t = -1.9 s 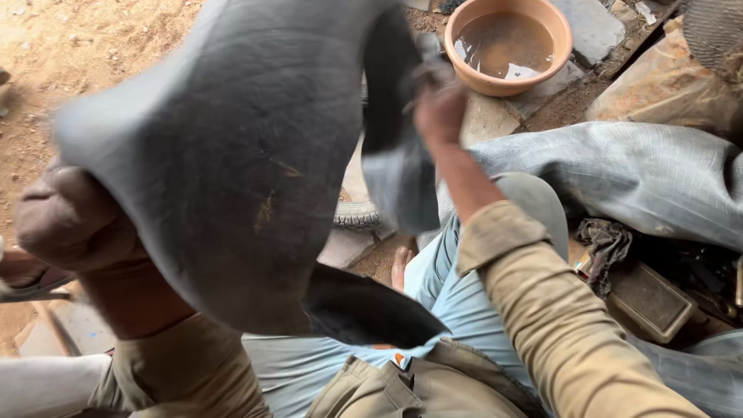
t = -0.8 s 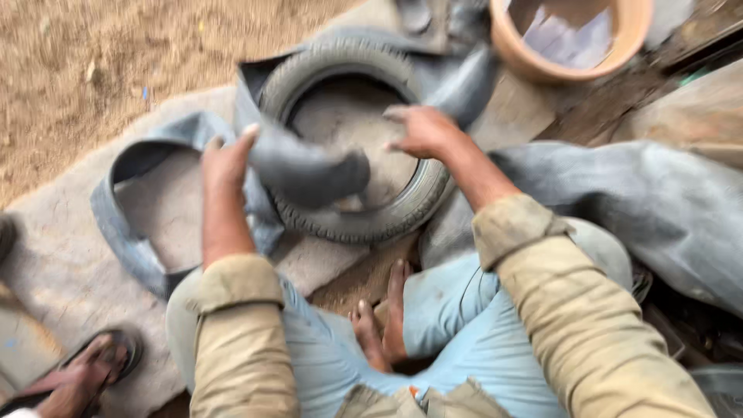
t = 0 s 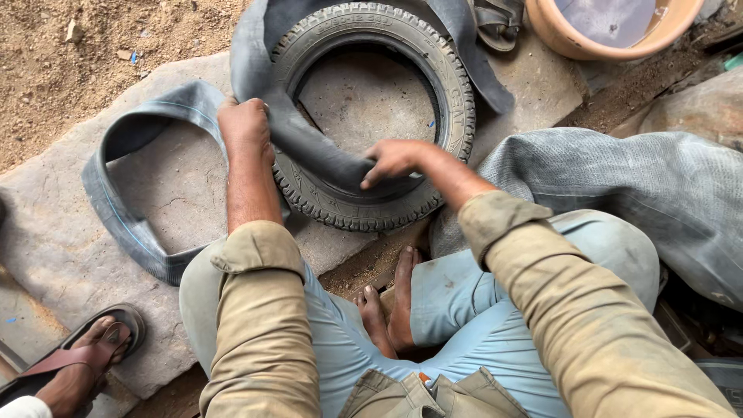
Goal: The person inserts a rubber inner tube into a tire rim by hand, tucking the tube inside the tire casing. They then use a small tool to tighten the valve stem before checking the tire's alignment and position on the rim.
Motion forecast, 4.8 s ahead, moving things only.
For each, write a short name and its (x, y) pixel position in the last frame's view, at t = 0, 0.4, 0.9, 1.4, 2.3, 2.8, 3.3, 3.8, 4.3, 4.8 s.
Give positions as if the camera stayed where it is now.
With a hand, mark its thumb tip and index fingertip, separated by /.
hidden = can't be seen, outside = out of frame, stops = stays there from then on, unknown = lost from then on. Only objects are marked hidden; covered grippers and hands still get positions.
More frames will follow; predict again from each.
black treaded tire: (367, 117) (367, 117) (367, 117) (367, 117) (379, 119) (384, 125) (389, 126) (390, 129) (379, 137) (382, 131)
dark grey rubber liner strip: (255, 64) (267, 61) (269, 62) (285, 70) (315, 66) (336, 82) (369, 78) (367, 65) (313, 74) (288, 137)
left hand: (260, 107)/(258, 95) (274, 126)/(261, 112) (292, 114)/(275, 105) (309, 121)/(266, 117) (308, 107)/(285, 72) (334, 53)/(307, 29) (355, 48)/(356, 36) (330, 111)/(305, 42) (311, 170)/(268, 135) (268, 117)/(245, 131)
right hand: (367, 188)/(357, 167) (386, 185)/(393, 180) (367, 186)/(374, 182) (361, 205)/(388, 211) (341, 193)/(361, 202) (333, 152)/(344, 153) (331, 180)/(337, 186) (327, 166)/(325, 158) (367, 242)/(348, 212) (387, 201)/(387, 194)

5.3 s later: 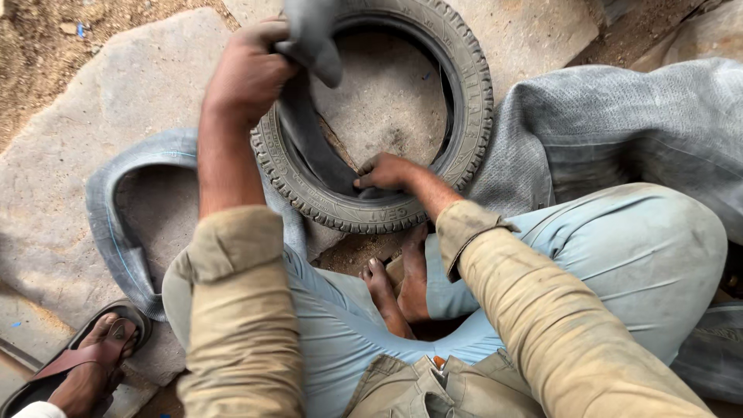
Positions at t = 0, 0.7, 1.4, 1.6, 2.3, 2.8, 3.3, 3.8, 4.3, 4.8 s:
black treaded tire: (371, 110) (379, 107) (379, 104) (381, 107) (376, 114) (390, 129) (379, 114) stops
dark grey rubber liner strip: (308, 75) (317, 76) (363, 35) (343, 49) (338, 27) (269, 112) (264, 106) (301, 68) (334, 82) (359, 61)
left hand: (296, 62)/(312, 41) (306, 85)/(275, 14) (337, 59)/(355, 14) (345, 88)/(311, 12) (280, 90)/(249, 29) (354, 202)/(289, 196) (246, 68)/(211, 59) (252, 57)/(280, 31) (305, 63)/(331, 35) (309, 53)/(314, 32)
right hand: (357, 185)/(359, 182) (320, 182)/(326, 181) (308, 137)/(306, 146) (319, 134)/(315, 134) (351, 223)/(360, 195) (432, 179)/(432, 166) (314, 204)/(314, 169) outside (412, 42)/(370, 68) outside

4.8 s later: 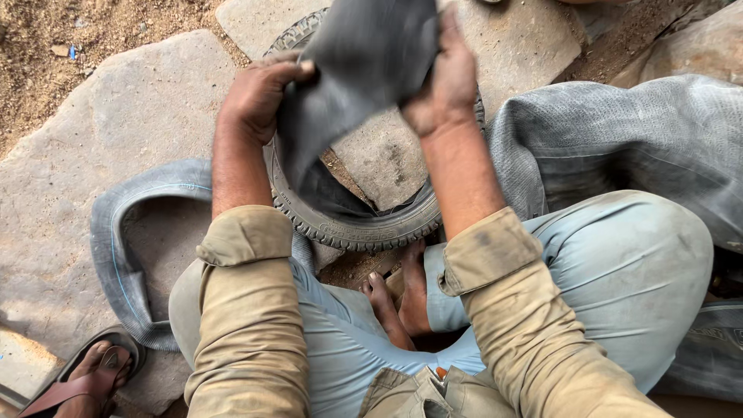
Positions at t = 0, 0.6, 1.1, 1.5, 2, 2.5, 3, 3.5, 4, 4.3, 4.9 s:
black treaded tire: (374, 128) (370, 120) (370, 126) (365, 127) (371, 133) (380, 122) (380, 124) (369, 125) (360, 130) (352, 129) (345, 123)
dark grey rubber liner strip: (354, 75) (331, 114) (335, 97) (348, 83) (330, 103) (363, 85) (357, 89) (345, 81) (372, 108) (380, 108) (316, 132)
left hand: (307, 69)/(312, 49) (315, 108)/(242, 59) (321, 126)/(249, 60) (303, 121)/(245, 58) (294, 120)/(245, 63) (281, 106)/(254, 78) (286, 108)/(244, 66) (304, 107)/(240, 69) (347, 106)/(335, 109) (367, 100)/(365, 65) (386, 74)/(366, 69)
right hand: (454, 10)/(404, 3) (332, 151)/(335, 148) (305, 175)/(311, 178) (314, 178)/(322, 184) (328, 157)/(336, 165) (302, 124)/(301, 133) (324, 129)/(317, 140) (367, 88)/(365, 100) (393, 97)/(399, 107) (410, 118)/(421, 129) (415, 131)/(425, 139)

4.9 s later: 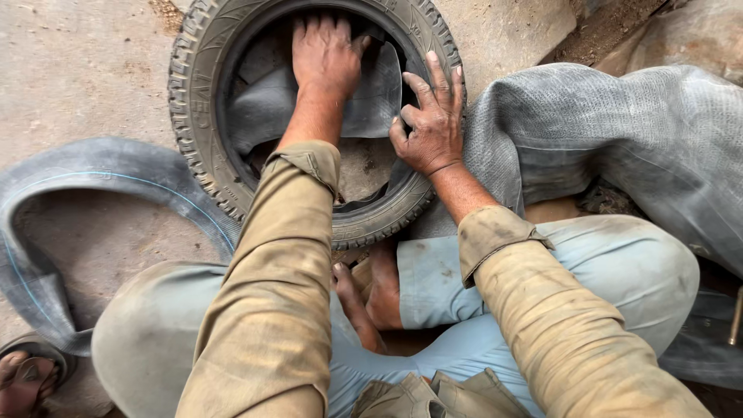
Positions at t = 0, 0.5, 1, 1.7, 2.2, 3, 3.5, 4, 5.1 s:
black treaded tire: (317, 102) (322, 95) (321, 96) (316, 94) (316, 101) (324, 95) (322, 94) (324, 84) (346, 114)
dark grey rubber liner strip: (279, 107) (287, 98) (288, 100) (281, 103) (283, 106) (289, 99) (282, 99) (289, 87) (341, 44)
left hand: (366, 40)/(341, 28) outside outside outside outside (347, 23)/(345, 21) (326, 8)/(327, 7) outside (283, 102)/(228, 16)
right hand: (399, 118)/(410, 127) (400, 118)/(408, 122) (402, 120)/(409, 123) (399, 120)/(408, 126) (399, 121)/(407, 126) (403, 115)/(411, 121) (403, 109)/(411, 119) (402, 113)/(405, 114) (405, 30)/(386, 31)

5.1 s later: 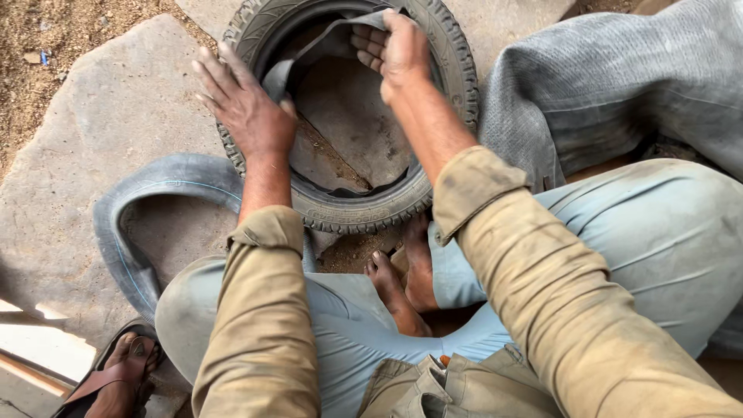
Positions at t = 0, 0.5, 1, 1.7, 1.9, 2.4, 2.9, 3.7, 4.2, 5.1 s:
black treaded tire: (348, 107) (344, 100) (351, 95) (351, 86) (353, 94) (359, 94) (355, 98) (336, 98) (318, 118) (333, 118)
dark grey rubber liner strip: (331, 41) (292, 41) (321, 41) (337, 17) (329, 13) (416, 77) (404, 88) (414, 131) stops
left hand: (287, 106)/(222, 38) (234, 79)/(190, 35) (269, 81)/(194, 29) (252, 84)/(196, 16) (249, 89)/(197, 16) (254, 72)/(207, 19) (255, 83)/(199, 20) (236, 91)/(179, 21) (357, 110)/(354, 92) (184, 184)/(182, 191)
right hand: (386, 12)/(369, 18) (284, 57)/(291, 66) (313, 67)/(315, 78) outside (369, 3)/(351, 8) (314, 31)/(305, 41) (277, 69)/(267, 98) (309, 208)/(332, 186) (415, 148)/(415, 135) (435, 110)/(449, 68)

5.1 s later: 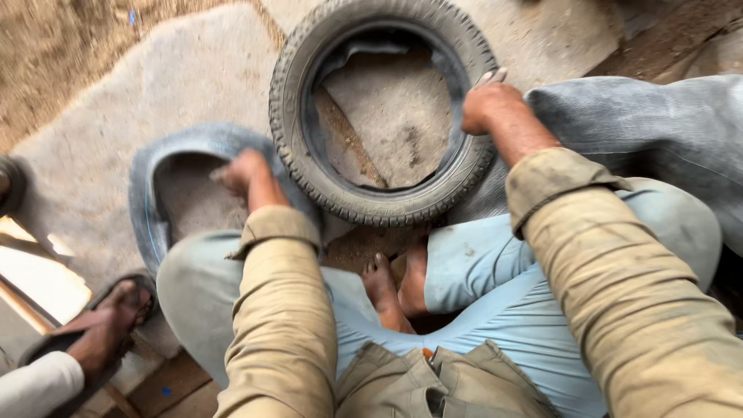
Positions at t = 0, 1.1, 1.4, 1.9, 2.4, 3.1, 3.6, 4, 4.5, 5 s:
black treaded tire: (385, 109) (395, 128) (390, 119) (392, 111) (399, 112) (402, 119) (405, 121) (406, 121) (389, 118) (389, 118)
grey inner tube with blue stripe: (215, 197) (414, 97) (410, 94) (412, 93) (417, 99) (428, 110) (425, 113) (427, 110) (417, 105) (386, 108)
left hand: (235, 145)/(230, 151) (387, 161)/(392, 143) (318, 145)/(299, 118) (322, 154)/(272, 101) (329, 153)/(271, 104) (333, 140)/(274, 97) (331, 139)/(281, 99) (325, 133)/(283, 96) (427, 170)/(409, 133) (427, 167)/(417, 160)
right hand: (473, 125)/(491, 94) (496, 82)/(507, 64) (372, 174)/(389, 165) (386, 169)/(382, 165) (373, 187)/(382, 187) (366, 140)/(377, 135) (349, 149)/(348, 161) (331, 169)/(334, 174) (486, 53)/(514, 40) unknown

